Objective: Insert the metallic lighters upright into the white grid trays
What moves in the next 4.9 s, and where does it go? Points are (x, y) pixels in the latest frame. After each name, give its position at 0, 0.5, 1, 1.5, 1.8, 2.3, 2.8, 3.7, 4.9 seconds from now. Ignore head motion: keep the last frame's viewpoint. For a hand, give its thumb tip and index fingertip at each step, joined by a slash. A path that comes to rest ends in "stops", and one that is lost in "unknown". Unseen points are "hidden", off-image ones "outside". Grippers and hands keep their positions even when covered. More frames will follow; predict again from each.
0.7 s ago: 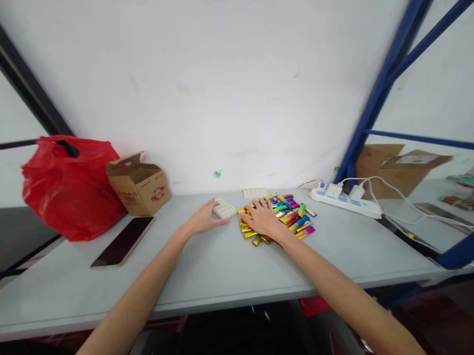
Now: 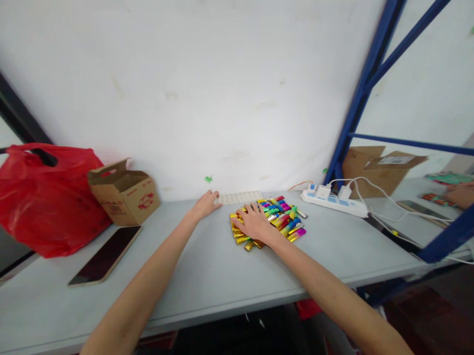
white grid tray: (250, 196) (249, 196) (249, 191) (202, 234) (213, 243) (217, 241) (217, 241) (214, 238) (214, 238)
blue and gold metallic lighter: hidden hidden (273, 201) (269, 187) (245, 195) (240, 202) (229, 207) (227, 215) (199, 225)
left hand: (220, 204)/(219, 199) (238, 201)/(239, 198) (236, 194)/(237, 194) (189, 242)/(185, 245) (198, 259)/(201, 239) (205, 256)/(214, 232) (211, 256)/(211, 236) (209, 254)/(207, 234) (208, 254)/(205, 233)
right hand: (233, 219)/(238, 215) (232, 216)/(236, 210) (272, 202)/(272, 200) (266, 189)/(264, 187) (244, 194)/(244, 198) (235, 199)/(241, 205) (221, 202)/(232, 214) (221, 211)/(229, 221) (214, 218)/(216, 213)

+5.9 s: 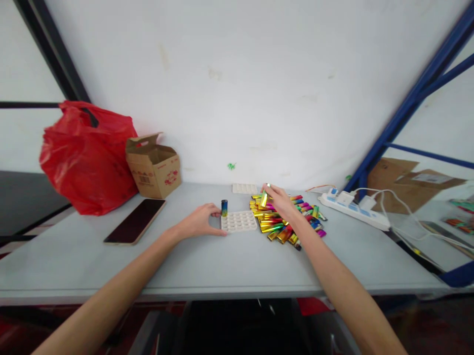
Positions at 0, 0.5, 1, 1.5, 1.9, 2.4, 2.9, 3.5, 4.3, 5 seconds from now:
green and gold metallic lighter: (264, 197) (255, 198) (243, 201) (230, 211) (226, 212) stops
green and gold metallic lighter: hidden hidden hidden (260, 197) (260, 197) (260, 196) (263, 191) (256, 202) (251, 201) (238, 214)
right hand: (263, 186)/(262, 193) (244, 193)/(254, 205) (237, 199)/(239, 208) (225, 210)/(231, 213) (228, 209)/(235, 211) (264, 197)/(259, 196) (264, 192)/(263, 187) (251, 193)/(251, 185) (241, 196)/(252, 210) (230, 207)/(236, 214)

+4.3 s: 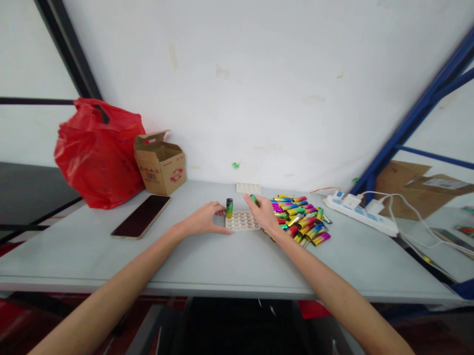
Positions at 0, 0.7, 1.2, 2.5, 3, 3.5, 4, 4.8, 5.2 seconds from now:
green and gold metallic lighter: (255, 200) (241, 213) (230, 214) (230, 213) (230, 213) (230, 213) (230, 213) hidden hidden
blue and gold metallic lighter: hidden hidden hidden (282, 194) (268, 193) (261, 198) (255, 200) (231, 217) (230, 216)
right hand: (245, 195)/(255, 209) (233, 206)/(239, 213) (224, 217)/(233, 214) (282, 194)/(281, 194) (265, 189)/(268, 195) (253, 193)/(258, 207) (248, 198)/(249, 208) (224, 221)/(232, 218) (270, 195)/(265, 194)

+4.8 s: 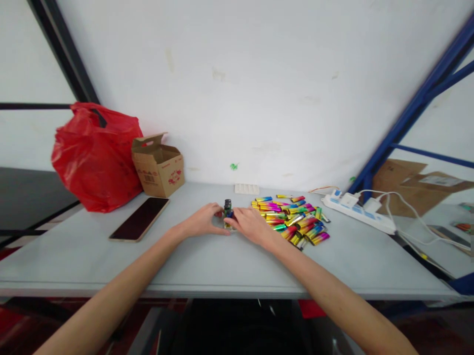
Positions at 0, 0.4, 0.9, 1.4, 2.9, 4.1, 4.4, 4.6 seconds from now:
silver and gold metallic lighter: hidden hidden (280, 199) (266, 193) (236, 219) (228, 220) (226, 221) (224, 221)
right hand: (223, 222)/(231, 220) (268, 196)/(263, 194) (283, 200)/(280, 199) (266, 190)/(266, 187) (232, 215)/(239, 224) (267, 201)/(264, 199) (269, 205)/(269, 206) (270, 199)/(270, 199)

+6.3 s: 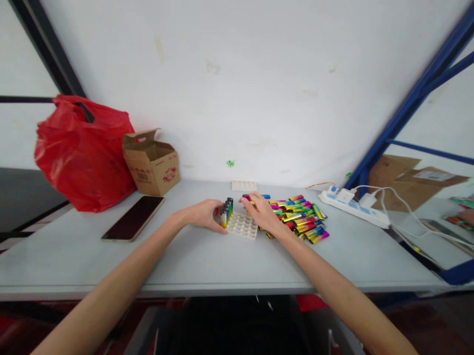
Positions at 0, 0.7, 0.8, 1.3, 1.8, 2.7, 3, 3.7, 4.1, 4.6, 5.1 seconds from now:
magenta and gold metallic lighter: (247, 199) (236, 207) (236, 207) (236, 208) (236, 208) (233, 207) (233, 205) (233, 205) (233, 205) hidden hidden
blue and gold metallic lighter: hidden (261, 197) (261, 197) (260, 197) (261, 199) (263, 195) (260, 196) (242, 210) (234, 209) stops
right hand: (242, 199)/(244, 208) (233, 213)/(237, 211) (236, 210)/(238, 208) (264, 198)/(260, 194) (264, 199)/(262, 198) (259, 185)/(259, 192) (252, 192)/(260, 204) (236, 205)/(245, 213) (230, 212)/(238, 211) (262, 201)/(264, 203) (269, 199)/(270, 198)

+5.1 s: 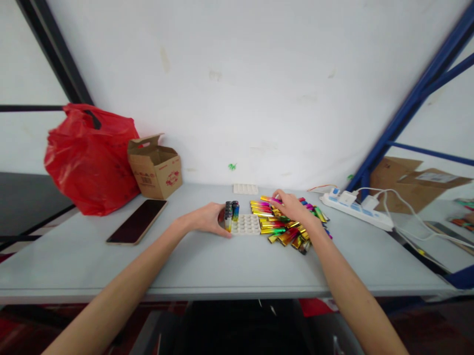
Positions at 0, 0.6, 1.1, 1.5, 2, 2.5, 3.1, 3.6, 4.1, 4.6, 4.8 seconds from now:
magenta and gold metallic lighter: (271, 199) (263, 195) (259, 202) (243, 214) (236, 215) stops
red and gold metallic lighter: hidden hidden hidden hidden hidden (277, 217) (275, 211) (258, 191) (261, 203) (245, 215) (241, 218)
right hand: (271, 202)/(272, 200) (257, 193)/(260, 201) (251, 199)/(255, 209) (238, 210)/(246, 218) (232, 220)/(239, 215) (276, 222)/(274, 221) (275, 214)/(274, 212) (254, 188)/(254, 193) (252, 200)/(260, 212) (239, 209)/(247, 220) (235, 214)/(243, 224)

